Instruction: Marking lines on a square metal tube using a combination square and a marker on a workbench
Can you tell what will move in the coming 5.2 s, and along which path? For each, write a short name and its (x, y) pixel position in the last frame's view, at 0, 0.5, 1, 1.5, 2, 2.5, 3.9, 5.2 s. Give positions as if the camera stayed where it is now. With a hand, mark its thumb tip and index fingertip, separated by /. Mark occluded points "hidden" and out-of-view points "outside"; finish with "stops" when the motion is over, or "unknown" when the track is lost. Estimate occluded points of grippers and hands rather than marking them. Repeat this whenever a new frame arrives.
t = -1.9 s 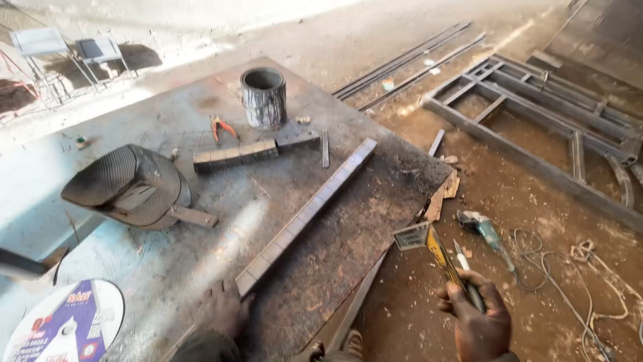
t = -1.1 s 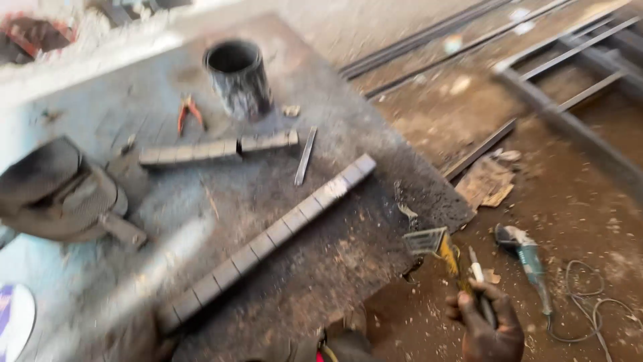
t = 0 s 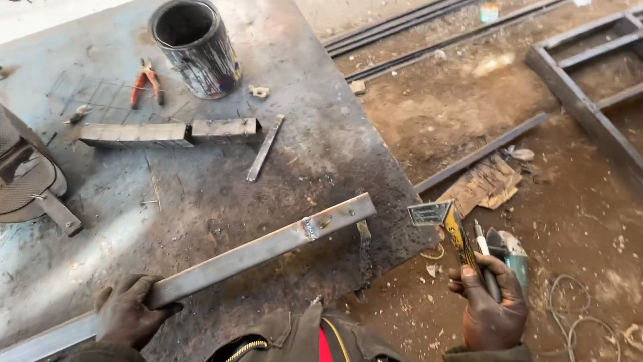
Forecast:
long square steel tube: (166, 292) (175, 296) (174, 312) stops
yellow-bladed metal square: (452, 223) (430, 235) (357, 218) (362, 236) (361, 235) (351, 235) (361, 243) (358, 241)
black and white marker: (486, 259) (461, 283) (431, 281) (460, 314) (396, 277) (390, 255) (449, 313) (416, 288)
left hand: (181, 311)/(167, 282) (219, 301)/(204, 267) (336, 227)/(341, 211) (345, 233)/(344, 212) (344, 234)/(345, 223) (333, 205)/(339, 212) (357, 226)/(364, 207) (355, 225)/(363, 208)
right hand: (468, 272)/(478, 261) (440, 284)/(448, 266) (414, 293)/(418, 277) (446, 319)/(448, 303) (376, 283)/(381, 273) (378, 281)/(375, 270) (427, 322)/(431, 310) (413, 300)/(421, 285)

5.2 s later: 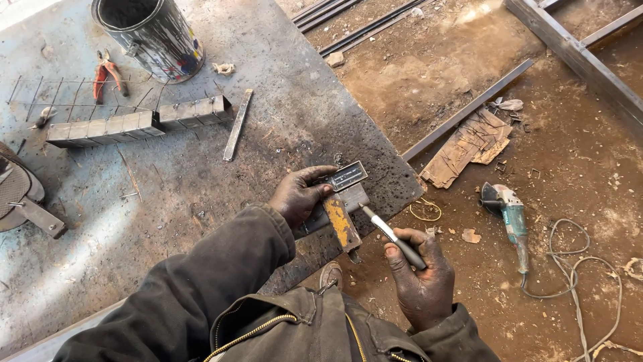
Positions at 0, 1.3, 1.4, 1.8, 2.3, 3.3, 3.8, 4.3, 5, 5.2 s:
yellow-bladed metal square: (338, 204) (323, 211) (317, 213) (318, 214) (316, 214) (295, 225) (285, 229) (292, 225) stops
black and white marker: (393, 237) (406, 234) (404, 236) (395, 242) (346, 225) (394, 251) (390, 260) (380, 271) (351, 245) (348, 245)
left hand: (332, 188)/(339, 170) (315, 196)/(324, 179) (311, 199)/(319, 182) (313, 201)/(319, 184) (311, 201)/(318, 183) (283, 213)/(292, 193) (274, 217)/(285, 199) (282, 213)/(292, 195) stops
right hand: (390, 249)/(398, 233) (401, 237)/(402, 228) (403, 238)/(403, 229) (393, 246)/(394, 237) (343, 235)/(343, 221) (393, 259)/(393, 247) (390, 268)/(389, 254) (379, 279)/(378, 265) (351, 257)/(352, 241) (348, 257)/(349, 240)

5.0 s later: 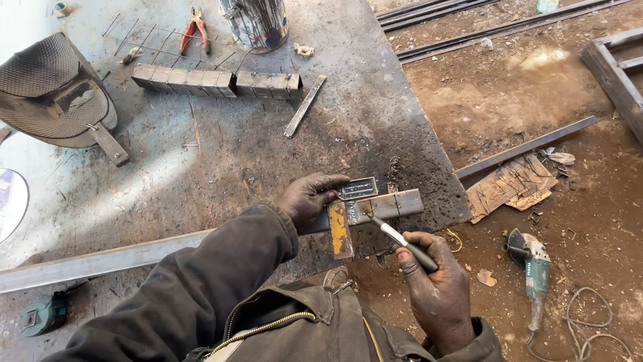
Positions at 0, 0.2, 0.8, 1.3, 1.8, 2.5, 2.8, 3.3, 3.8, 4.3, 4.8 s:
yellow-bladed metal square: (341, 209) (340, 209) (340, 209) (339, 209) (340, 209) (338, 210) (338, 209) (339, 207) (339, 209) (313, 216) (318, 216)
black and white marker: (404, 242) (402, 242) (384, 235) (369, 223) (383, 242) (374, 237) (386, 258) (374, 224) (388, 258) (405, 263) (392, 266)
left hand: (335, 194)/(347, 180) (334, 194)/(346, 180) (333, 194)/(344, 180) (333, 194)/(343, 179) (333, 194)/(344, 179) (333, 195)/(344, 180) (332, 194)/(343, 180) (334, 194)/(344, 180) (330, 195)/(342, 181) (305, 203)/(317, 188) (313, 201)/(326, 189)
right hand: (402, 254)/(405, 239) (399, 253)/(403, 238) (382, 247)/(386, 232) (366, 233)/(366, 221) (378, 249)/(380, 241) (375, 249)/(370, 234) (387, 270)/(383, 253) (375, 238)/(373, 224) (387, 268)/(387, 254) (405, 275)/(404, 260) (392, 279)/(389, 264)

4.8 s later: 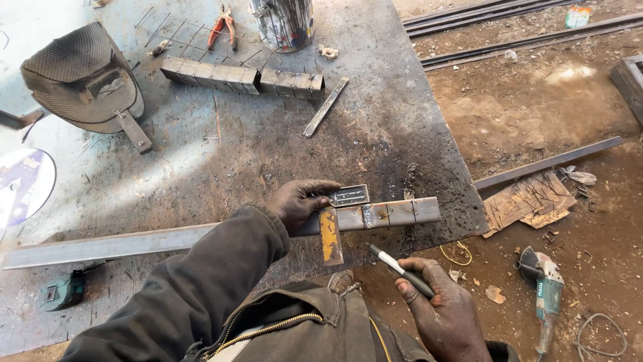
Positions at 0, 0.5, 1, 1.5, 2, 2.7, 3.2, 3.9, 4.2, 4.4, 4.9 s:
yellow-bladed metal square: (332, 215) (320, 212) (304, 208) (306, 214) (309, 214) (322, 222) (325, 221) (324, 220) (324, 219) (324, 219) (318, 225)
black and white marker: (403, 271) (399, 264) (410, 265) (406, 272) (383, 323) (411, 307) (389, 287) (364, 244) (350, 236) (347, 241) (380, 295)
left hand: (327, 201)/(341, 190) (312, 198)/(323, 182) (288, 209)/(292, 202) (299, 204)/(290, 199) (299, 206)/(300, 185) (317, 212)/(317, 189) (317, 211)/(312, 188) (315, 212)/(312, 188) (317, 210)/(311, 188) (316, 209)/(313, 188) (310, 212)/(307, 189)
right hand: (402, 284)/(400, 269) (400, 279)/(400, 261) (410, 280)/(412, 261) (403, 296)/(406, 274) (379, 335)/(389, 316) (411, 325)/(413, 303) (389, 303)/(391, 284) (361, 254)/(362, 239) (348, 246)/(350, 231) (346, 251)/(345, 236) (378, 303)/(378, 286)

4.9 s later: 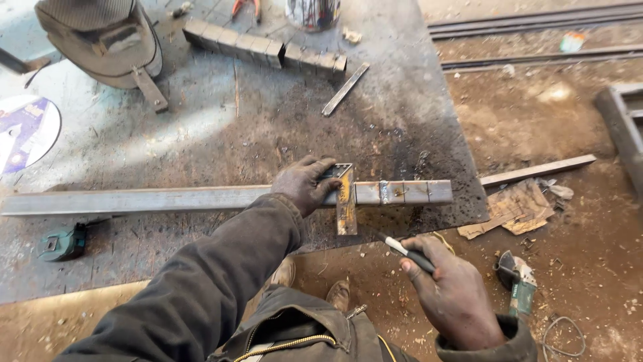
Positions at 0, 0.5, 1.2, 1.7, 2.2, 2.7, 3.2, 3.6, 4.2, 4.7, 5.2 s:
yellow-bladed metal square: (345, 191) (322, 191) (327, 191) (323, 189) (317, 189) (297, 188) (300, 189) (299, 189) (297, 189) (299, 189) (288, 191)
black and white marker: (408, 253) (412, 272) (386, 253) (350, 200) (366, 238) (364, 248) (349, 241) (338, 229) (323, 202) (321, 203) (340, 235)
left hand: (339, 178)/(336, 157) (316, 182)/(313, 159) (321, 180)/(317, 161) (316, 182)/(314, 162) (310, 180)/(309, 160) (291, 179)/(288, 159) (293, 180)/(291, 160) (291, 180)/(291, 160) (289, 180)/(289, 162) (289, 180)/(289, 162) (279, 181)/(280, 160)
right hand: (407, 260)/(406, 246) (408, 285)/(414, 269) (381, 264)/(382, 250) (347, 209)/(349, 196) (361, 247)/(361, 236) (361, 262)/(363, 247) (347, 255)/(348, 240) (335, 241)/(336, 228) (319, 209)/(323, 195) (318, 212)/(320, 198) (336, 247)/(338, 232)

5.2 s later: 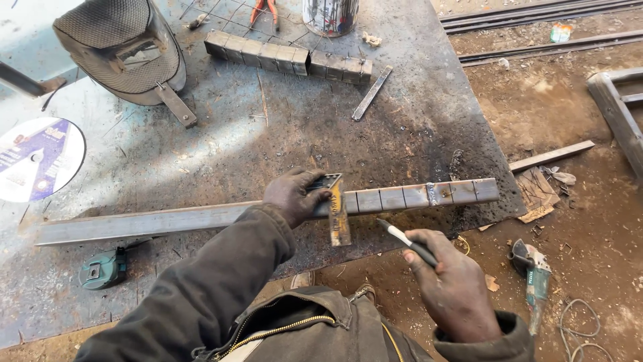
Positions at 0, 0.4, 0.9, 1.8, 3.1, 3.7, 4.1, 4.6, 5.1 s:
yellow-bladed metal square: (337, 201) (319, 203) (326, 202) (323, 208) (328, 208) (323, 204) (324, 206) (268, 212) (300, 209)
black and white marker: (410, 243) (409, 253) (405, 254) (484, 334) (446, 338) (358, 213) (359, 244) (397, 296) (387, 304)
left hand: (329, 192)/(325, 171) (312, 193)/(307, 174) (318, 193)/(313, 174) (317, 201)/(310, 177) (324, 198)/(317, 175) (314, 199)/(312, 179) (315, 196)/(312, 175) (261, 204)/(256, 185) (294, 202)/(289, 181)
right hand: (408, 256)/(405, 240) (410, 266)/(408, 251) (406, 268)/(404, 252) (482, 350)/(485, 324) (447, 353)/(445, 326) (356, 224)/(358, 208) (355, 252)/(356, 238) (397, 310)/(396, 294) (387, 320)/(386, 303)

